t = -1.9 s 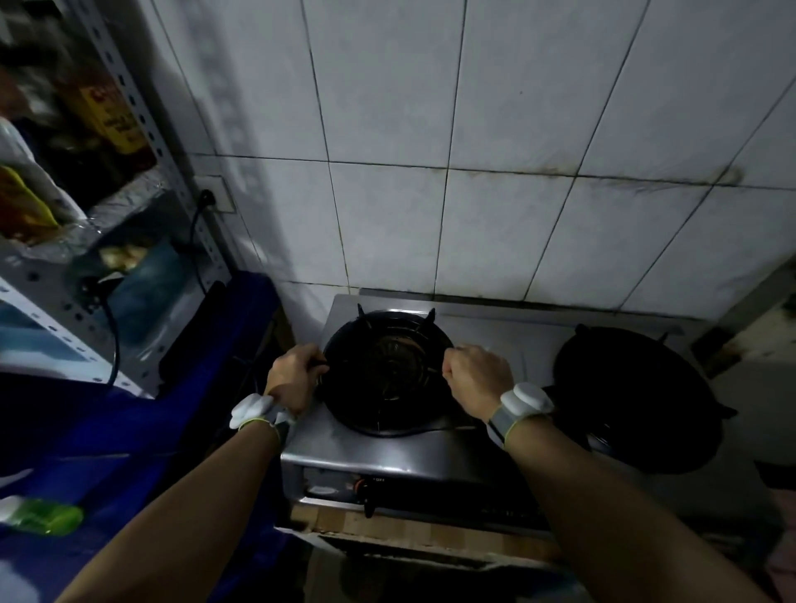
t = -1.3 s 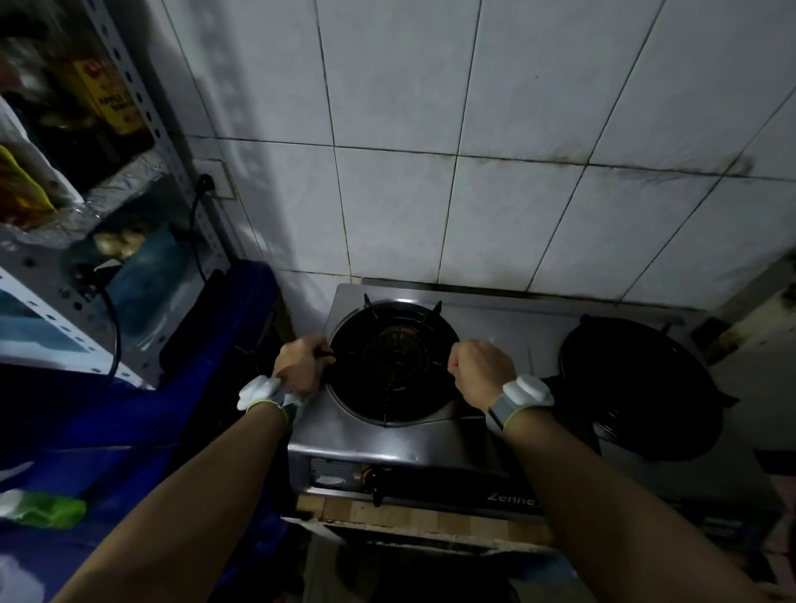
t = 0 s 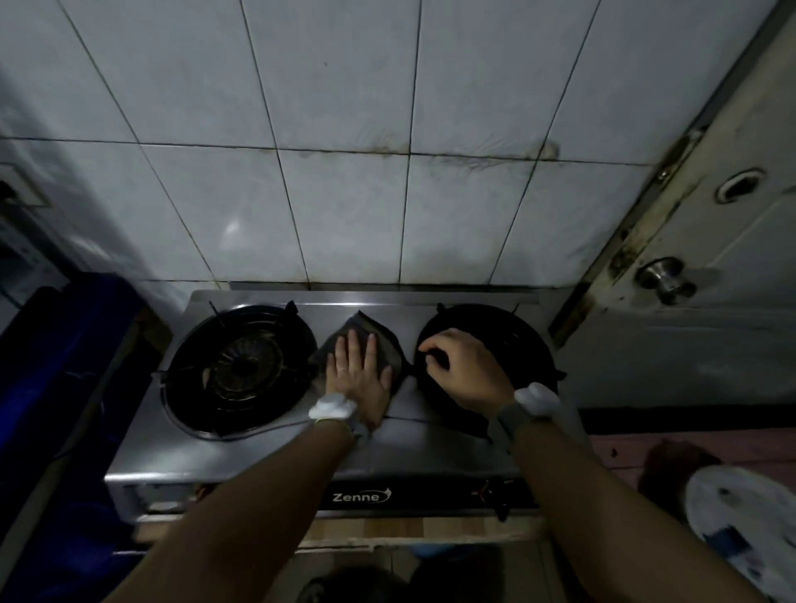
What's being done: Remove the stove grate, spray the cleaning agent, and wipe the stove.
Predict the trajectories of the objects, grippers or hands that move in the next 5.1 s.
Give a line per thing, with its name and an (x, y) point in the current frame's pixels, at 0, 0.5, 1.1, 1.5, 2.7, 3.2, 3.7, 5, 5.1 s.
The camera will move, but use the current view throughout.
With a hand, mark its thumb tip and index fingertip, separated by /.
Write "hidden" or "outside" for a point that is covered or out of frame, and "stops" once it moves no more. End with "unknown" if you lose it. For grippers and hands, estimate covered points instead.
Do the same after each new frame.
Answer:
dark gray cleaning cloth: (361, 351) (363, 331) (357, 356) (369, 344) (365, 349) (361, 401) (374, 432) (401, 447) (391, 444)
left hand: (388, 369)/(373, 342) (388, 344)/(378, 316) (388, 377)/(381, 351) (408, 365)/(399, 339) (394, 363)/(390, 337) (382, 401)/(378, 400) (391, 454)/(393, 416) (438, 464)/(417, 421) (431, 448)/(402, 415)
right hand: (429, 357)/(423, 349) (450, 354)/(442, 344) (440, 351)/(432, 337) (445, 340)/(451, 305) (447, 332)/(448, 305) (451, 347)/(447, 315) (450, 392)/(436, 366) (520, 480)/(521, 446) (527, 485)/(524, 454)

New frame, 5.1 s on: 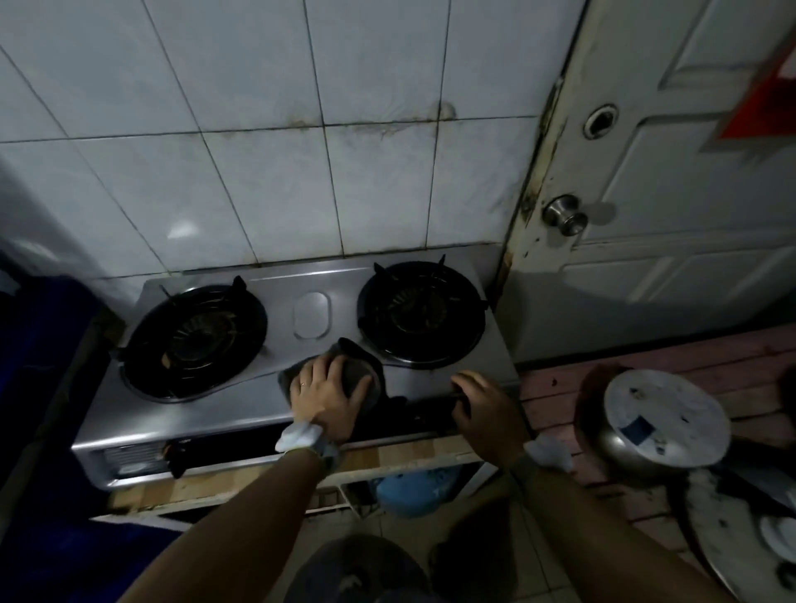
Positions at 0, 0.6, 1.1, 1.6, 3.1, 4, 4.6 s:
dark gray cleaning cloth: (335, 380) (464, 385) (488, 381) (489, 355) (493, 335) (494, 371) (488, 387)
left hand: (369, 378)/(346, 360) (488, 397)/(477, 366) (503, 371)/(503, 369) (365, 366)/(356, 354) (376, 377)/(353, 357) stops
right hand: (456, 399)/(455, 377) (512, 376)/(496, 365) (503, 366)/(491, 355) (475, 353)/(496, 322) (494, 329)/(495, 318) (486, 388)/(486, 356) (485, 389)/(471, 371)

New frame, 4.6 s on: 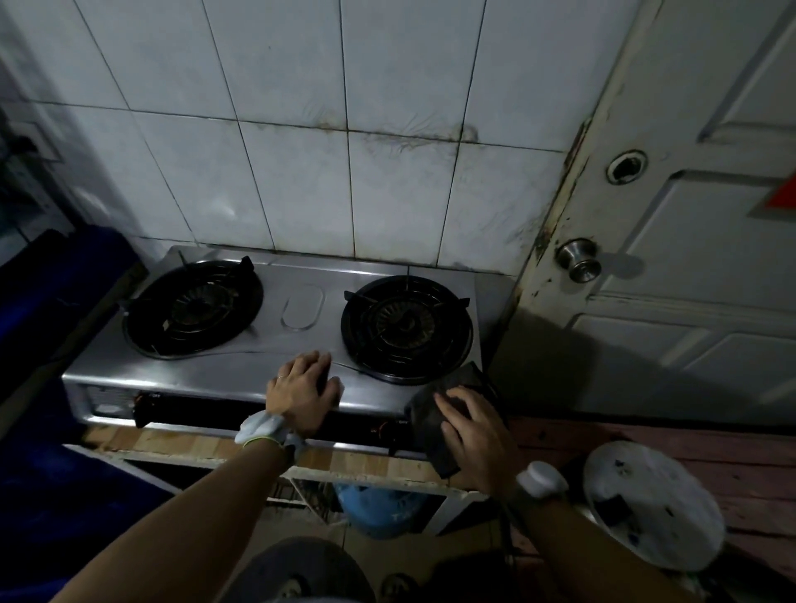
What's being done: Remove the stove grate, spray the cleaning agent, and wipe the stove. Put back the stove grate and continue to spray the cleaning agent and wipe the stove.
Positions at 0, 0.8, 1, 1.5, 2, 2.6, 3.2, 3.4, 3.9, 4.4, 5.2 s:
black round stove grate: (407, 326) (402, 321) (381, 312) (205, 280) (183, 292) stops
dark gray cleaning cloth: (444, 416) (437, 407) (437, 407) (437, 407) (437, 407) (437, 407) (437, 407) (437, 407) (437, 407) (462, 420) (296, 356)
green spray bottle: hidden hidden hidden outside outside outside outside (93, 317) (395, 344) (496, 354) (483, 348)
left hand: (336, 376)/(327, 353) (349, 331)/(348, 329) (318, 321)/(321, 315) (130, 290)/(135, 284) (108, 312)/(112, 314) outside outside (39, 287)/(40, 308) (312, 346)/(320, 366) (460, 430)/(465, 417) (302, 355)/(304, 338)
right hand: (444, 418)/(438, 397) (427, 341)/(432, 338) (401, 333)/(407, 331) (226, 287)/(233, 286) (190, 310)/(205, 303) outside outside (65, 332)/(58, 269) (374, 324)/(371, 310) (479, 336)/(481, 322) (468, 346)/(479, 362)

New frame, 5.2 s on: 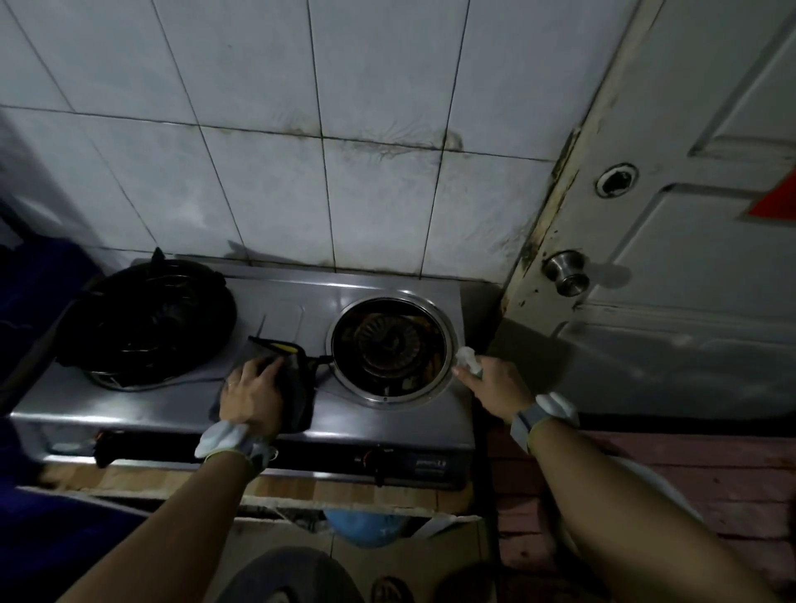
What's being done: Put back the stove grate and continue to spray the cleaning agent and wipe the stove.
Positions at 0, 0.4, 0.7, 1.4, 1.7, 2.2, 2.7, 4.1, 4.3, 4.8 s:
dark gray cleaning cloth: (274, 383) (260, 382) (260, 382) (260, 382) (260, 382) (260, 382) (260, 382) (268, 383) (268, 395) (311, 386)
green spray bottle: (470, 366) (455, 314) (430, 292) (342, 369) (387, 397) (131, 365) outside outside outside hidden
left hand: (279, 382)/(282, 362) (283, 378)/(277, 359) (289, 377)/(276, 351) (261, 373)/(255, 345) (268, 379)/(263, 348) (180, 360)/(183, 329) outside (149, 396)/(157, 397) (248, 396)/(260, 386) (329, 378)/(323, 362)
right hand: (455, 367)/(467, 383) (442, 320)/(455, 333) (418, 303)/(433, 315) (335, 385)/(353, 387) (378, 410)/(394, 405) (161, 336)/(177, 307) outside (234, 398)/(262, 381) (277, 397)/(277, 364) (388, 383)/(382, 360)

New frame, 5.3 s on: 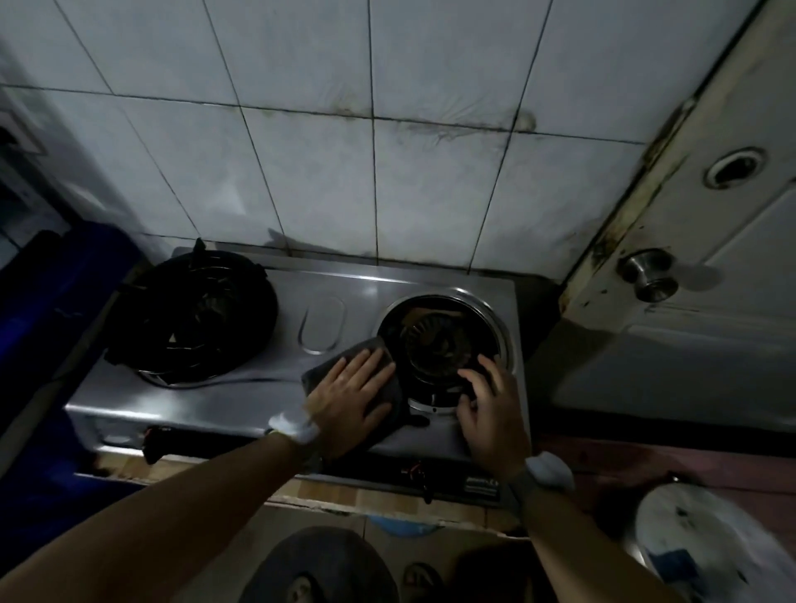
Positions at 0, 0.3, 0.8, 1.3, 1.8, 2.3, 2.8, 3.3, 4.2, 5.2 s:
dark gray cleaning cloth: (361, 392) (344, 331) (370, 414) (380, 404) (355, 410) (368, 425) (398, 430) (361, 302) (416, 278) (494, 311)
left hand: (386, 406)/(391, 368) (369, 329)/(367, 301) (383, 421)/(401, 391) (417, 411)/(412, 375) (368, 405)/(369, 386) (386, 412)/(389, 402) (424, 454)/(423, 409) (390, 313)/(383, 281) (430, 293)/(440, 283) (485, 327)/(494, 328)
right hand: (465, 395)/(460, 377) (489, 390)/(488, 374) (485, 388)/(484, 372) (487, 392)/(486, 373) (497, 392)/(491, 376) (498, 394)/(490, 381) (482, 391)/(493, 364) (482, 388)/(497, 365) (486, 386)/(504, 368) (486, 386)/(527, 362)

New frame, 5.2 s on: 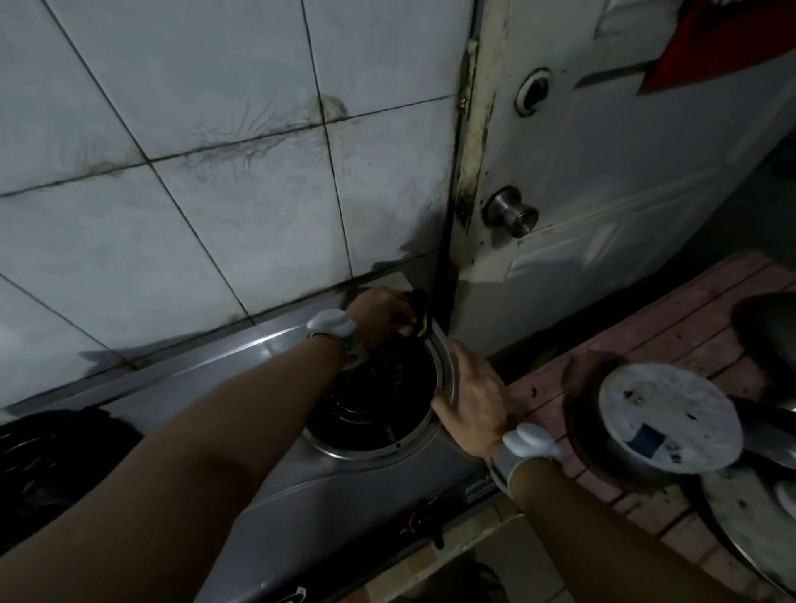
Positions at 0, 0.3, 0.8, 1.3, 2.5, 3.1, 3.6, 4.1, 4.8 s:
dark gray cleaning cloth: (400, 311) (404, 312) (441, 342) (444, 389) (463, 409) (450, 367) (433, 336) (406, 294) (397, 287)
left hand: (399, 330)/(407, 326) (410, 330)/(406, 321) (459, 355)/(446, 354) (468, 412)/(468, 403) (304, 437)/(292, 431) (307, 436)/(298, 433) stops
right hand: (433, 389)/(455, 343) (460, 378)/(465, 341) (466, 373)/(462, 343) (484, 347)/(473, 331) (465, 430)/(453, 421) (454, 380)/(454, 376) (440, 349)/(445, 330) (413, 315)/(414, 300) (400, 312)/(399, 296)

